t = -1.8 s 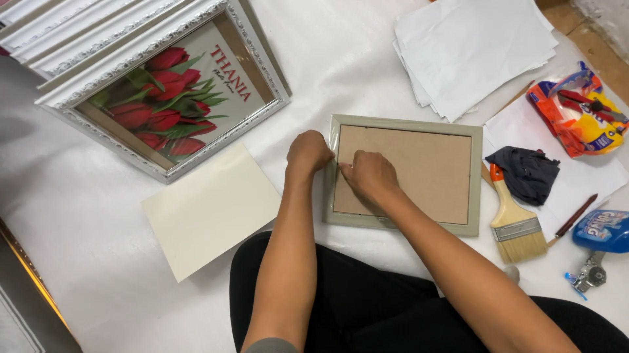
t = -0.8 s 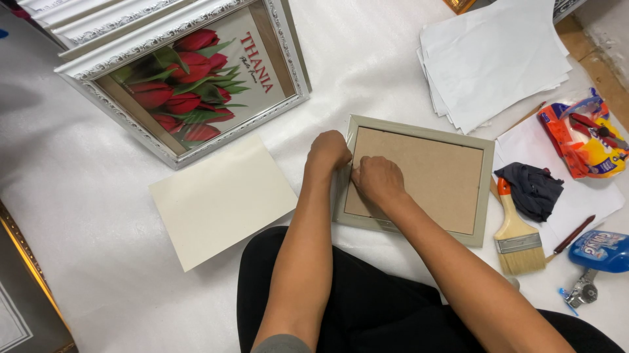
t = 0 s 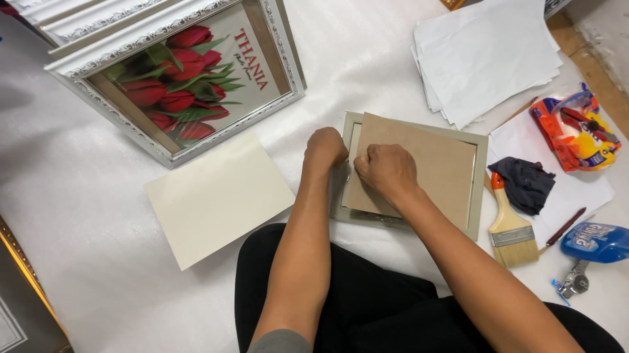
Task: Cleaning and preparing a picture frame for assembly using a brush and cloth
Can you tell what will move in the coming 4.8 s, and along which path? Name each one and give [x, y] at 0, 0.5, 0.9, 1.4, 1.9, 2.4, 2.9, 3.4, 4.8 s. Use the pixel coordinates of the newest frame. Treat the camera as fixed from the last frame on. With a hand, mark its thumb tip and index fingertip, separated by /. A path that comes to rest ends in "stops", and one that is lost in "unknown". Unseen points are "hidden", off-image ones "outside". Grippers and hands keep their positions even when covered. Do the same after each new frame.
grey-beige picture frame: [409, 176] [420, 184] [431, 188] stops
brown backing board: [410, 172] [425, 182] [421, 189] [422, 183] [539, 113] [563, 119] [563, 121] [559, 121] [437, 93]
left hand: [341, 150]/[333, 150] [384, 142]/[379, 144] [379, 150]/[372, 144] [379, 131]/[382, 130] [410, 130]/[408, 121] [415, 209]/[415, 168] [406, 189]/[393, 156] [427, 209]/[426, 169] [385, 125]/[382, 121]
right hand: [368, 158]/[375, 169] [437, 200]/[442, 192] [467, 198]/[474, 191] [473, 190]/[486, 184] [620, 147]/[614, 138] outside/[624, 148] [627, 156]/[623, 147] [625, 157]/[622, 149] [491, 163]/[478, 155]

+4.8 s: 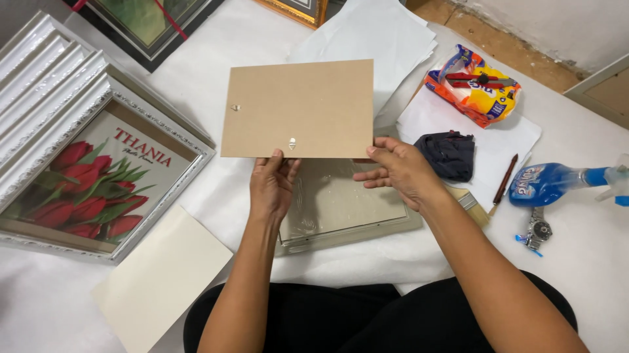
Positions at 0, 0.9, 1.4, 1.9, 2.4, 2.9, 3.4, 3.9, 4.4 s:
brown backing board: [299, 109] [328, 100] [376, 74] [370, 84] [378, 58] [325, 99] [269, 67] [268, 83] [268, 83]
left hand: [277, 150]/[275, 147] [274, 145]/[278, 145] [363, 224]/[346, 240] outside [299, 159]/[274, 143] [261, 141]/[267, 143] [224, 114]/[227, 111] [274, 156]/[261, 150] [271, 181]/[267, 164]
right hand: [370, 150]/[366, 144] [403, 134]/[396, 125] [433, 123]/[427, 112] [430, 129]/[422, 117] [440, 117]/[437, 105] [398, 133]/[391, 123] [375, 153]/[367, 148] [403, 154]/[401, 146] [388, 169]/[388, 150]

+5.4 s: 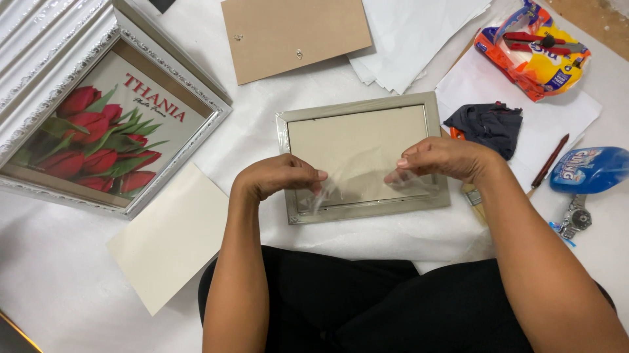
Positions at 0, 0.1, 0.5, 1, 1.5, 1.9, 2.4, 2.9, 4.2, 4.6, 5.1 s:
grey-beige picture frame: [362, 158] [362, 158] [363, 158] [361, 155] [356, 136] [358, 136] stops
cream paper insert: [361, 157] [361, 157] [361, 157] [361, 157] [361, 157] [361, 157] [361, 157] [361, 157] [366, 142] stops
clear plastic film: [362, 182] [361, 198] [357, 220] [357, 220] [357, 220] [357, 209] [352, 231] [354, 227] [364, 227] stops
left hand: [324, 173]/[319, 191] [335, 168]/[322, 200] [291, 147]/[271, 167] [294, 155]/[277, 166] [311, 154]/[283, 134] [347, 190]/[339, 173] [385, 236]/[378, 228] [386, 242]/[383, 246] [330, 177]/[297, 140] [336, 179]/[296, 143] [339, 178]/[296, 137]
right hand: [398, 164]/[406, 177] [387, 166]/[399, 185] [412, 177]/[425, 187] [419, 160]/[443, 147] [411, 144]/[428, 132] [391, 172]/[387, 174] [400, 168]/[401, 171] [412, 158]/[405, 152] [369, 169]/[402, 135] [363, 172]/[403, 133] [366, 175]/[407, 135]

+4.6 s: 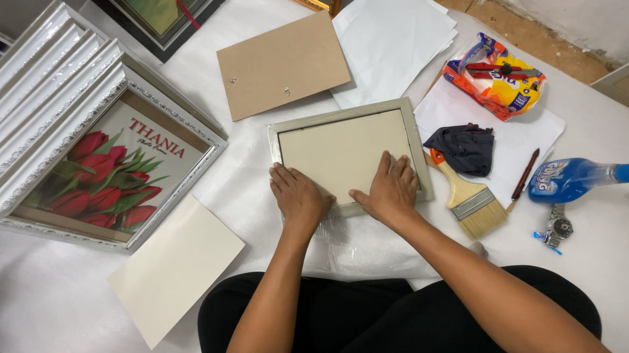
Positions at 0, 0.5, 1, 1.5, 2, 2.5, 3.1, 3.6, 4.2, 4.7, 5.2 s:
cream paper insert: [348, 158] [346, 157] [350, 158] [350, 157] [352, 146] [351, 99] [319, 107] [327, 91] [351, 101] [348, 96] [337, 101]
left hand: [329, 200]/[290, 169] [332, 199]/[290, 164] [340, 200]/[298, 163] [346, 209]/[309, 164] [326, 178]/[328, 159] [262, 146]/[274, 139] [277, 142]/[272, 151] [276, 140]/[275, 144] [290, 153]/[286, 141] [287, 151]/[285, 142] [252, 156]/[239, 137]
right hand: [354, 192]/[388, 154] [357, 194]/[392, 156] [351, 182]/[388, 148] [358, 177]/[382, 150] [401, 140]/[420, 138] [428, 117]/[427, 109] [391, 136]/[388, 131] [407, 126]/[404, 126] [400, 127]/[397, 133] [405, 127]/[409, 130] [411, 125]/[410, 113]

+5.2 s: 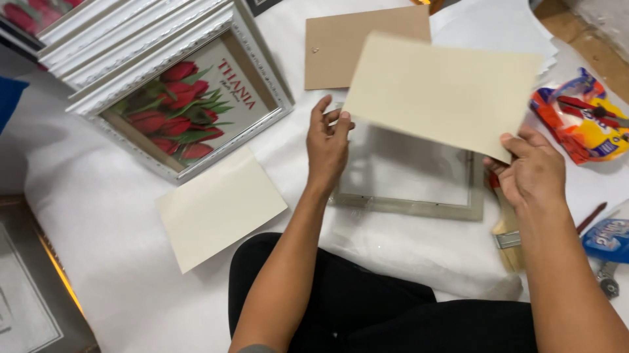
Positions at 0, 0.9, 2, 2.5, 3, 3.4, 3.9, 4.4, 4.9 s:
grey-beige picture frame: [409, 162] [409, 162] [427, 159] [420, 160] stops
cream paper insert: [442, 94] [228, 206] stops
paintbrush with orange-tipped handle: [511, 229] [511, 229] [539, 233] [566, 185] [485, 153] [460, 169] [375, 175] [489, 183] [499, 146]
left hand: [345, 122]/[335, 102] [410, 166]/[409, 150] [366, 153]/[351, 136] [434, 248]/[434, 201] [431, 268]/[433, 216] [432, 268]/[432, 217] [431, 256]/[433, 220] [431, 244]/[431, 217] [429, 244]/[428, 220]
right hand: [510, 139]/[511, 127] [288, 202]/[292, 173] [537, 213]/[544, 209] [564, 162]/[578, 166] [499, 145]/[501, 143] [463, 172]/[468, 162] [383, 178]/[380, 165] [500, 183]/[493, 175] [504, 150]/[501, 142]

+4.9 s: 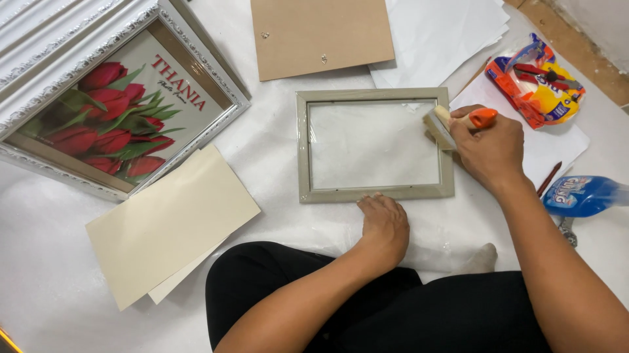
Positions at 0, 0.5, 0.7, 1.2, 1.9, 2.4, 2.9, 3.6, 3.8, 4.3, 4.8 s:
paintbrush with orange-tipped handle: [450, 124] [339, 134] [337, 114] [466, 108] [345, 166] [465, 149] [406, 148] [435, 105] [464, 103] [470, 142] [455, 105]
left hand: [395, 228]/[391, 203] [406, 214]/[395, 202] [402, 208]/[388, 196] [401, 224]/[391, 198] [402, 208]/[390, 197] [396, 217]/[388, 195] [400, 214]/[390, 201] [406, 226]/[393, 202] stops
right hand: [455, 128]/[452, 119] [342, 128]/[342, 126] [345, 106]/[343, 104] [465, 108]/[466, 108] [352, 173]/[348, 161] [466, 153]/[460, 146] [407, 145]/[407, 134] [440, 96]/[440, 93] [465, 99]/[465, 93] [469, 138]/[468, 133] [448, 97]/[449, 106]

